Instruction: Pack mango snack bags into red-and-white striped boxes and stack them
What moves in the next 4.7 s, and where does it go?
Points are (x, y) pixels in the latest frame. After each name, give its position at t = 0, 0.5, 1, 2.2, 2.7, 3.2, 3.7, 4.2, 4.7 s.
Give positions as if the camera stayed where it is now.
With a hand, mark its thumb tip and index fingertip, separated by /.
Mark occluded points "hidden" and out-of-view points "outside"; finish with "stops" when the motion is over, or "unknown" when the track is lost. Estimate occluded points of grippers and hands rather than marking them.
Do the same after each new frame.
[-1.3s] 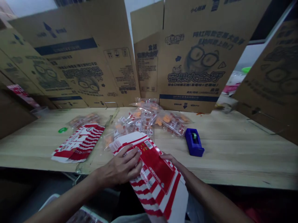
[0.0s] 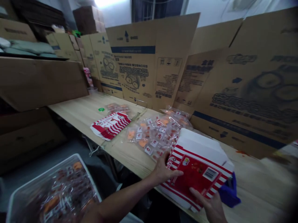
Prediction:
stack of flat red-and-white striped boxes: (198, 170) (113, 165) (126, 147) (160, 201) (160, 192) stops
clear mango snack bag: (135, 133) (135, 133) (135, 133) (135, 133) (135, 133) (138, 125) (148, 129) (135, 137) (135, 137)
left hand: (182, 174)/(174, 154) (109, 155)/(108, 154) (121, 140)/(122, 141) (154, 188)/(151, 184) (146, 191)/(146, 193) (141, 133)/(135, 124) (147, 134)/(143, 126) (156, 169)/(151, 152) (158, 172)/(152, 149)
right hand: (190, 187)/(193, 178) (122, 163)/(121, 156) (132, 145)/(131, 143) (176, 211)/(165, 203) unknown

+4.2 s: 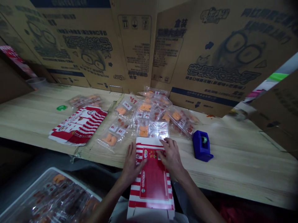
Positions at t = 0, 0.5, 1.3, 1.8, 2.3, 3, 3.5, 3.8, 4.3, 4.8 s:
stack of flat red-and-white striped boxes: (152, 178) (151, 181) (151, 178) (136, 167) (131, 163) (128, 169) (121, 182) stops
red-and-white striped box: hidden hidden hidden hidden (135, 159) (127, 147) (151, 147) (154, 150) (152, 154) (156, 151)
left hand: (144, 158)/(136, 143) (147, 161)/(136, 141) (145, 165)/(141, 148) (136, 153)/(138, 138) (141, 161)/(133, 137) (136, 158)/(123, 127) (150, 145)/(134, 120) (157, 143)/(150, 128) (146, 135)/(145, 130) (146, 143)/(149, 144)
right hand: (157, 150)/(157, 142) (145, 145)/(144, 146) (167, 174)/(164, 166) (144, 174)/(143, 160) (155, 154)/(156, 149) (149, 126)/(153, 120) (158, 134)/(155, 130) (160, 136)/(161, 128) (166, 149)/(156, 138) (170, 138)/(164, 138)

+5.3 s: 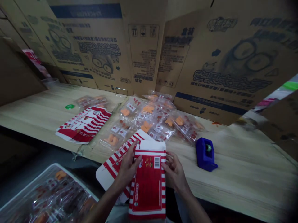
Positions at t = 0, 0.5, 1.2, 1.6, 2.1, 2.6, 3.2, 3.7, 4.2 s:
stack of flat red-and-white striped boxes: (120, 164) (120, 164) (128, 158) (112, 152) stops
red-and-white striped box: (149, 181) (151, 188) (179, 193) (168, 184) (150, 181) (148, 185) (149, 191) (150, 189) (149, 188)
red-and-white striped box: (120, 161) (120, 161) (129, 157) (113, 149) (112, 146) stops
left hand: (142, 155)/(138, 142) (143, 159)/(146, 157) (151, 175)/(155, 165) (131, 175)/(138, 155) (137, 155)/(140, 145) (140, 157)/(142, 162) (143, 163)/(143, 164) (145, 160)/(145, 163) (144, 164)/(145, 162)
right hand: (163, 163)/(165, 153) (170, 163)/(166, 160) (210, 184)/(207, 181) (192, 167)/(189, 166) (167, 154)/(165, 155) (163, 162)/(161, 163) (162, 168)/(161, 168) (162, 163)/(161, 163) (163, 167)/(161, 168)

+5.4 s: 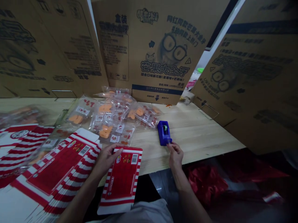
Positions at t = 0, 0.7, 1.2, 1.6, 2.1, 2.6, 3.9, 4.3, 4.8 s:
red-and-white striped box: hidden (118, 191) (120, 193) (61, 154) outside stops
red-and-white striped box: (56, 169) (56, 169) (56, 169) (56, 169) (56, 169) (61, 169) (120, 170) (119, 184) (119, 186)
right hand: (170, 143)/(169, 145) (133, 164)/(137, 164) (133, 178)/(128, 174) (126, 150)/(124, 153) (122, 158)/(121, 160) (113, 166)/(113, 170) (129, 158)/(127, 155) (129, 167)/(126, 167) (133, 155)/(132, 148)

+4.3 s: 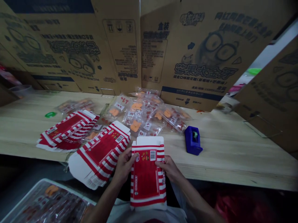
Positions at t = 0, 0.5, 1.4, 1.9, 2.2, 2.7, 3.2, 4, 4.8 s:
red-and-white striped box: (148, 173) (148, 175) (149, 179) (150, 179) (150, 180) (150, 181) (151, 180) (154, 183) (153, 182)
left hand: (138, 154)/(140, 148) (140, 155)/(139, 144) (142, 152)/(143, 155) (143, 151)/(143, 155) (144, 156)/(144, 157) (145, 155)/(145, 156) (147, 155)/(149, 154) (153, 156)/(153, 158) (149, 159)/(151, 156)
right hand: (156, 162)/(153, 162) (160, 152)/(159, 146) (160, 153)/(158, 154) (160, 153)/(161, 153) (160, 155)/(161, 156) (196, 145)/(196, 143) (201, 149)/(198, 149) (159, 160)/(162, 160) (153, 161)/(157, 160)

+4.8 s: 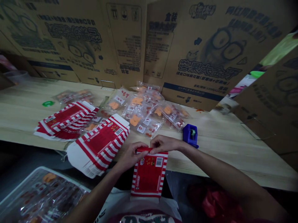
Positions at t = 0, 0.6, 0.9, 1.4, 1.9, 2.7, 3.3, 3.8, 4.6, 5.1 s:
red-and-white striped box: (149, 173) (105, 115) (63, 113) stops
red-and-white striped box: (100, 140) (100, 140) (100, 140) (102, 139) (103, 127) (146, 158) (143, 170) (145, 176) (148, 176) (149, 177)
left hand: (147, 152)/(149, 149) (65, 115)/(65, 117) (39, 117)/(37, 125) (110, 146)/(99, 126) (106, 141)/(90, 114) (140, 151)/(142, 147) (135, 150)/(133, 138) (139, 148)/(137, 144) (142, 149)/(143, 148) (145, 152)/(145, 152)
right hand: (150, 154)/(155, 153) (156, 132)/(154, 135) (150, 140)/(148, 143) (110, 124)/(114, 121) (122, 129)/(126, 121) (157, 149)/(154, 147) (155, 154)/(157, 139) (160, 152)/(160, 142) (159, 153)/(161, 149) (163, 153)/(163, 154)

